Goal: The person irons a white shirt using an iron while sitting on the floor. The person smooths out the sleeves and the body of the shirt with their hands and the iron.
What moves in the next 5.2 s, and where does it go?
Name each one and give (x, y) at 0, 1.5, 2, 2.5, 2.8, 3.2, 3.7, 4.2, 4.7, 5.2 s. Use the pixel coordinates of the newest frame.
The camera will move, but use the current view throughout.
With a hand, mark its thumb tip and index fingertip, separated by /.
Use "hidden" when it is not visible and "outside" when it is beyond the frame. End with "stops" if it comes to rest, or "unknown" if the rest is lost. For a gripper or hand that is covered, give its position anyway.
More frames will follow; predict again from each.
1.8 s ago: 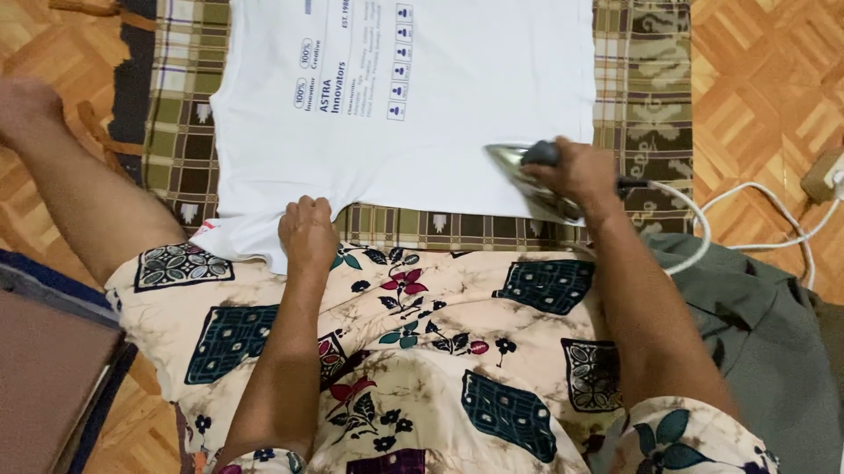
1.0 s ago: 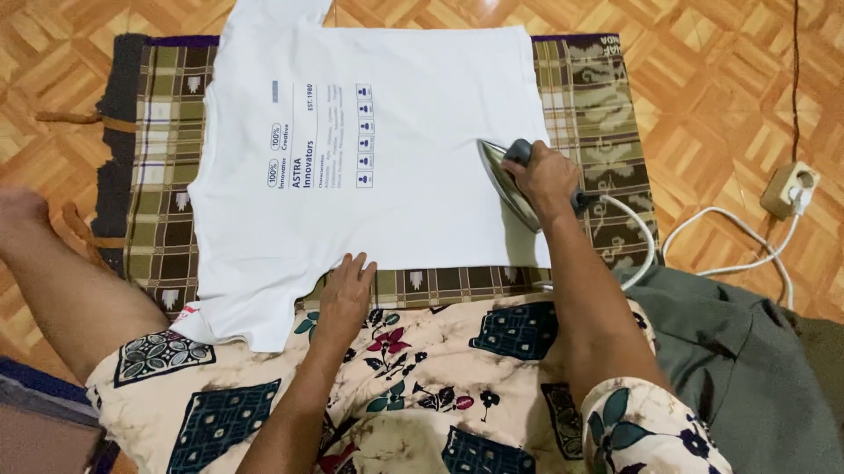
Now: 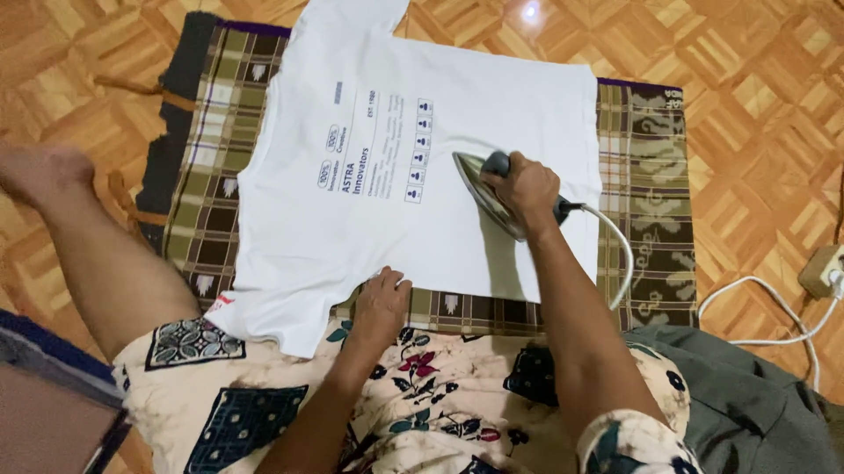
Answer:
gray corded clothes iron: (504, 194) (344, 245) (295, 216) (294, 215) (294, 225) (293, 216) (300, 239) (427, 247) (436, 259) (444, 274)
left hand: (403, 292)/(404, 291) (227, 240)/(221, 246) (241, 247)/(237, 248) (247, 261)/(238, 260) (243, 271)/(237, 268) (245, 274)/(237, 271) (245, 273)/(241, 273) (265, 293)/(258, 280) (276, 302)/(266, 290) (274, 313)/(267, 302)
right hand: (481, 180)/(511, 175) (321, 249)/(349, 230) (272, 211)/(294, 198) (267, 210)/(288, 197) (271, 225)/(287, 209) (275, 196)/(284, 196) (281, 248)/(298, 223) (397, 248)/(425, 231) (417, 266)/(436, 246) (427, 290)/(442, 267)

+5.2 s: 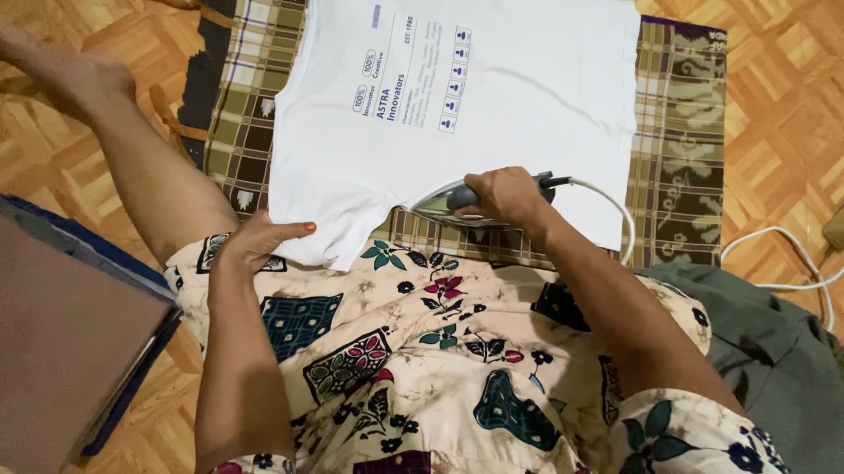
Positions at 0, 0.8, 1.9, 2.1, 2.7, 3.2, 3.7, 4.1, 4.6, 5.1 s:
gray corded clothes iron: (479, 201) (639, 153) (619, 147) (612, 144) (437, 189) (413, 171) (397, 152) (406, 145) (396, 132) (393, 101)
white printed T-shirt: (448, 100) (541, 61) (487, 92) (487, 95) (490, 82) stops
left hand: (318, 227)/(309, 218) outside (424, 209)/(431, 203) (438, 218)/(443, 215) (360, 209)/(349, 213) (361, 188)/(356, 198) stops
right hand: (461, 216)/(477, 195) (633, 132)/(664, 137) (611, 130)/(648, 139) (603, 130)/(641, 136) (424, 199)/(442, 180) (398, 168)/(416, 157) (383, 144)/(397, 138) (390, 140)/(410, 135) (371, 102)/(394, 101) (372, 77)/(393, 74)

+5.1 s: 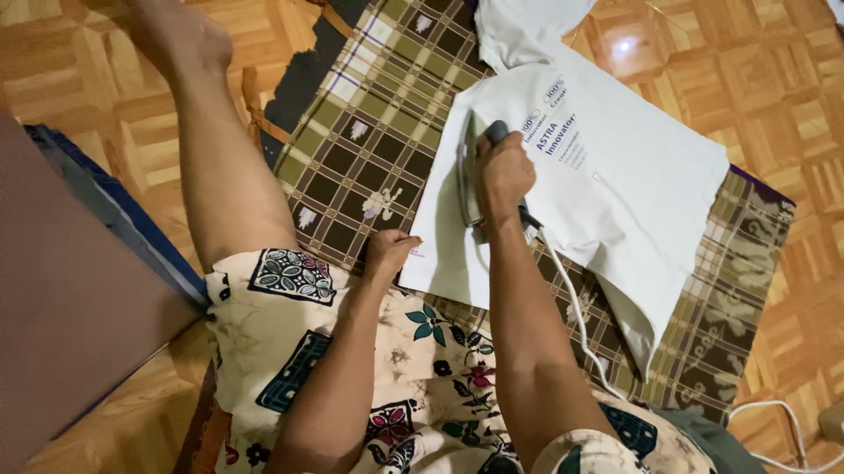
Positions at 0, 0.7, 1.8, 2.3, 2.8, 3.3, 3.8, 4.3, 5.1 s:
gray corded clothes iron: (488, 171) (484, 209) (479, 245) (479, 229) (510, 271) (497, 299) (490, 302) (474, 305) (523, 286)
left hand: (420, 242)/(416, 244) (419, 241)/(414, 244) (417, 259)/(409, 256) (417, 266)/(408, 261) (420, 268)/(408, 260) (406, 285)/(399, 272) (379, 255)/(380, 248) (374, 252)/(377, 243) (417, 271)/(408, 267)
right hand: (476, 141)/(499, 147) (469, 185)/(497, 188) (453, 248)/(479, 235) (456, 233)/(480, 219) (488, 268)/(516, 259) (477, 309)/(499, 296) (470, 315)/(491, 297) (453, 311)/(476, 297) (499, 284)/(527, 276)

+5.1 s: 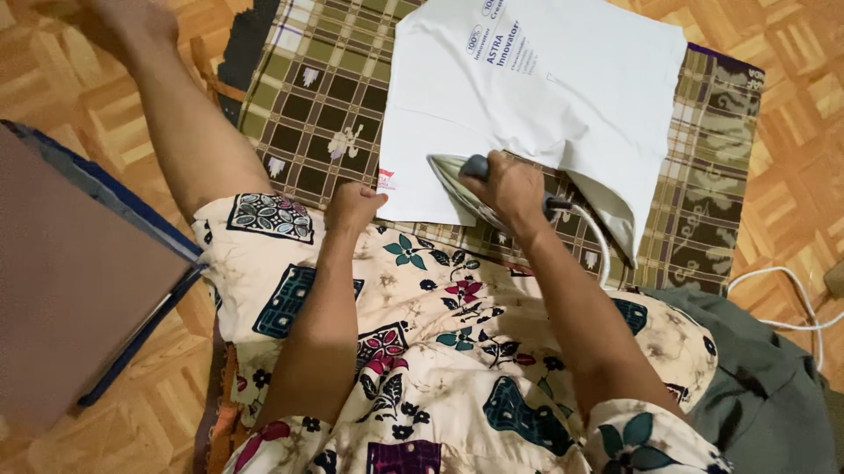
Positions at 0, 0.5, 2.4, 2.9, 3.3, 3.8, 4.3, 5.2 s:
gray corded clothes iron: (485, 188) (505, 184) (627, 174) (686, 184) (722, 188) (732, 193) (700, 173) (626, 164)
white printed T-shirt: (530, 90) (530, 90) hidden (477, 119) (486, 117) (497, 115) (525, 127) (484, 122)
right hand: (462, 190)/(489, 178) (483, 168)/(510, 167) (613, 177)/(635, 167) (658, 162)/(687, 174) (728, 160)/(753, 178) (740, 163)/(773, 182) (681, 161)/(707, 157) (605, 157)/(626, 157)

